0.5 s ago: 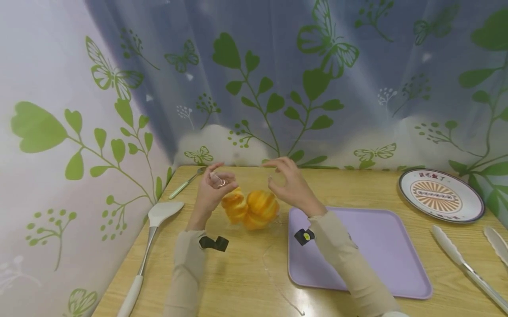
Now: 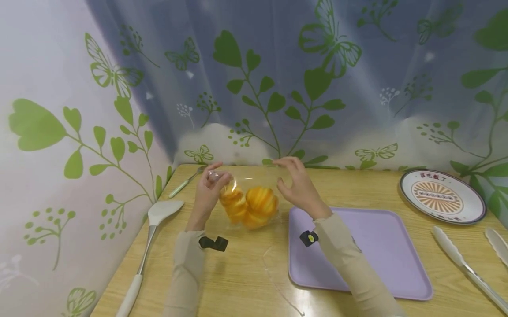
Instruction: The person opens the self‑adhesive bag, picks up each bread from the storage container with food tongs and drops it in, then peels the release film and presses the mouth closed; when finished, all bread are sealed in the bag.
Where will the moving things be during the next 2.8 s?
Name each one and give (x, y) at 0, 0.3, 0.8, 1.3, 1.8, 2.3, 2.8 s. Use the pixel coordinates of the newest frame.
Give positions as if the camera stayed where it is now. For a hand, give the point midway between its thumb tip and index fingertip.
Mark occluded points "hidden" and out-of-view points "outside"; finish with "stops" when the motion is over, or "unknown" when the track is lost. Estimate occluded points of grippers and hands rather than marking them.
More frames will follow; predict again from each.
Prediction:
left hand: (227, 169) (228, 171) (227, 170) (236, 174) (233, 174) (220, 177) unknown
right hand: (274, 171) (272, 171) (273, 174) (260, 177) (272, 175) (277, 180) unknown

